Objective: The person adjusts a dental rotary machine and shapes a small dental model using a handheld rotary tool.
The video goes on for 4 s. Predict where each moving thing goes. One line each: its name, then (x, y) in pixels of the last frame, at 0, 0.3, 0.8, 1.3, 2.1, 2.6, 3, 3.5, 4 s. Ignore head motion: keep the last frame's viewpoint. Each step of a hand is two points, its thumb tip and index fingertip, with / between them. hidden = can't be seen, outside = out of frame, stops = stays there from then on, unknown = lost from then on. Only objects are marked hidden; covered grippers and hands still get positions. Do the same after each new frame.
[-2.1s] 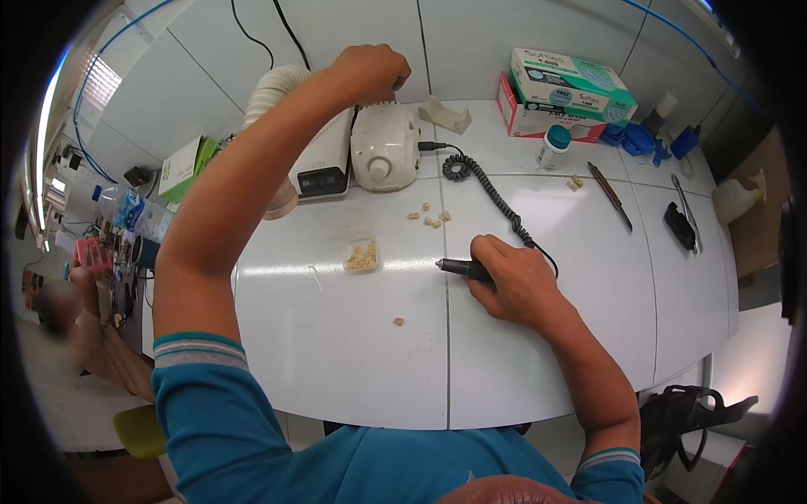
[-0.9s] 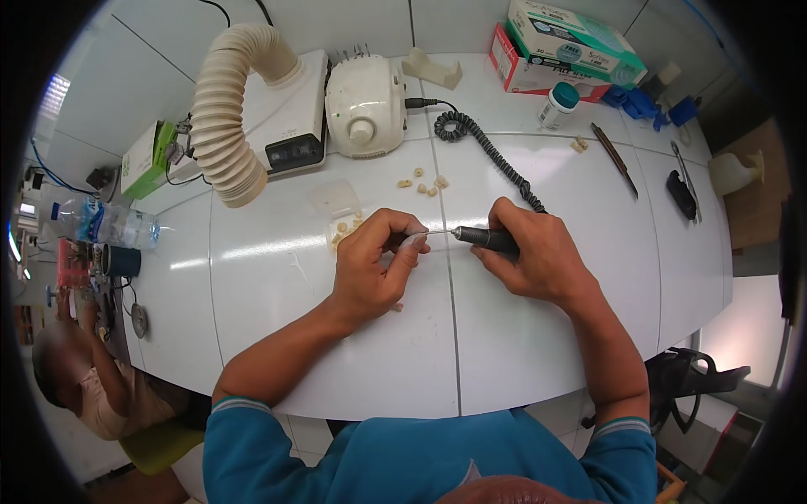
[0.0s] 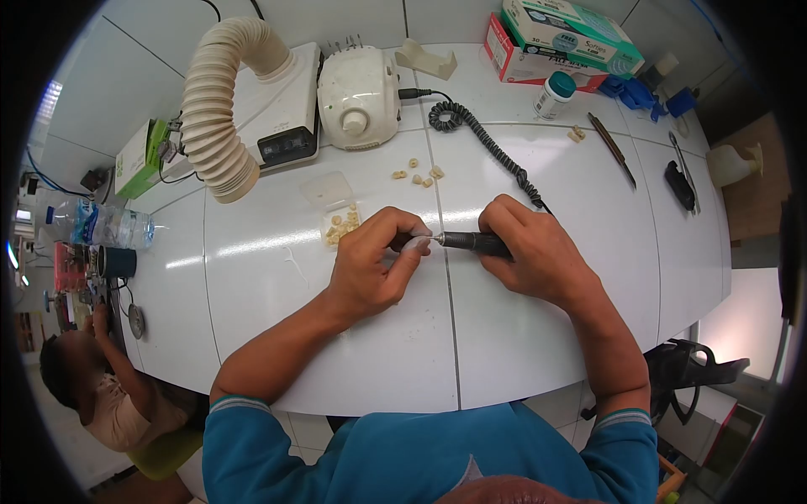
black rotary handpiece: (482, 242) (473, 234) (477, 236) (473, 237) (474, 224) (482, 218) (477, 243) (474, 248) (473, 249)
thin metal bur: (431, 237) (424, 231) (424, 232) (424, 236) (429, 216) (436, 209) (432, 244) (429, 251) (430, 253)
small ivory tooth model: (395, 300) (395, 300) (395, 300) (395, 300) (406, 268) (413, 247) stops
left hand: (415, 241)/(421, 235) (412, 236)/(412, 229) (412, 237)/(413, 230) (411, 252)/(392, 211) (415, 273)/(416, 259) (415, 262)/(417, 239) (414, 258)/(422, 239) (408, 257)/(425, 240) (408, 262)/(423, 245)
right hand: (481, 253)/(489, 228) (474, 250)/(483, 229) (471, 254)/(487, 229) (483, 228)/(491, 236) (481, 222)/(490, 223) (474, 228)/(492, 219) (464, 257)/(490, 238) (461, 262)/(489, 242) (459, 263)/(488, 246)

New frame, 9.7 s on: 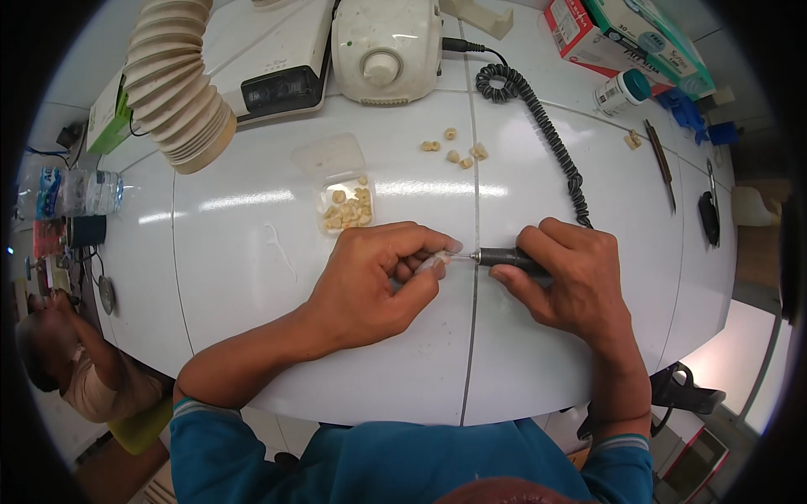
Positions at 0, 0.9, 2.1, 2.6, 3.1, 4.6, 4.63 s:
black rotary handpiece: (512, 258) (512, 258) (513, 260) (510, 263) (509, 263) (523, 247) (524, 245)
thin metal bur: (459, 257) (459, 257) (459, 258) (456, 262) (457, 263) (472, 234) (471, 232)
small ivory tooth model: (443, 257) (443, 257) (445, 256) (446, 261) (447, 263) (441, 237) (440, 238)
left hand: (434, 269)/(450, 252) (433, 270)/(450, 253) (434, 276)/(457, 248) (435, 281)/(458, 253) (434, 282)/(455, 256) (450, 260)/(450, 232) (450, 260)/(452, 232)

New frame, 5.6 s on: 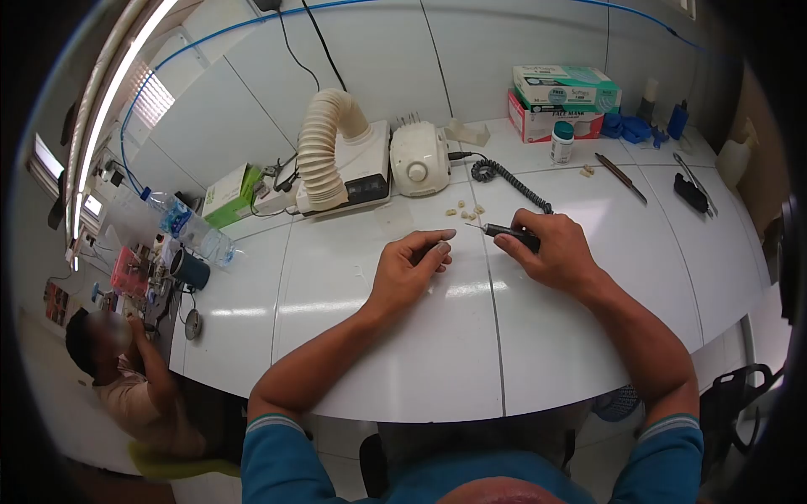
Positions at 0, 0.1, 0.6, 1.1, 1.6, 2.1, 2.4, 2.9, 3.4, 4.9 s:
black rotary handpiece: (511, 233) (509, 239) (506, 253) (507, 255) stops
thin metal bur: (472, 226) (469, 233) (467, 253) (469, 257) stops
left hand: (447, 249)/(453, 240) (451, 252)/(458, 240) (459, 264)/(458, 249) (458, 266)/(458, 253) (455, 266)/(459, 251) (455, 264)/(460, 251) (455, 264)/(460, 253) (455, 263)/(460, 254) (456, 263)/(461, 253) (462, 269)/(462, 260)
right hand: (498, 242)/(519, 241) (496, 248)/(518, 243) (491, 260)/(520, 256) (491, 263)/(520, 259) (492, 265)/(518, 259) (491, 264)/(518, 259) (492, 263)/(519, 259) (493, 263)/(517, 257) (498, 264)/(520, 256) (490, 268)/(517, 261)

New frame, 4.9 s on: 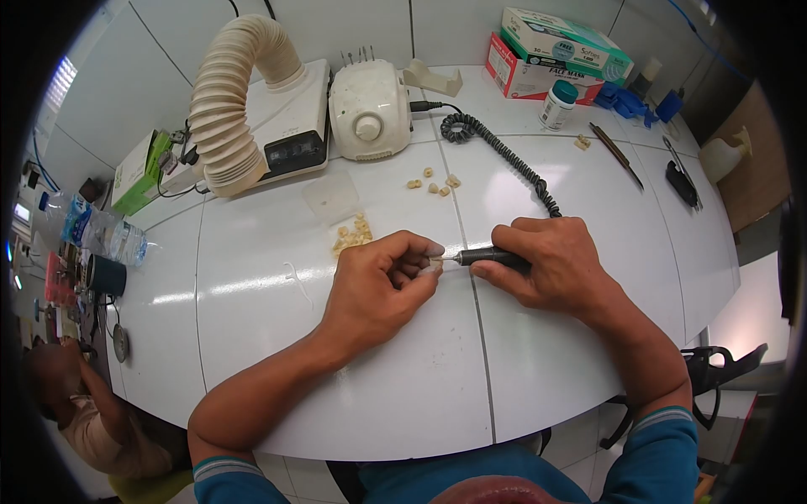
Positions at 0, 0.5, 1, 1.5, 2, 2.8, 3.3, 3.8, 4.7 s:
right hand: (476, 270)/(507, 257) (481, 271)/(514, 260) (479, 271)/(515, 262) (482, 273)/(516, 261) (488, 271)/(523, 261) (489, 268)/(522, 258) (486, 267)/(519, 259) stops

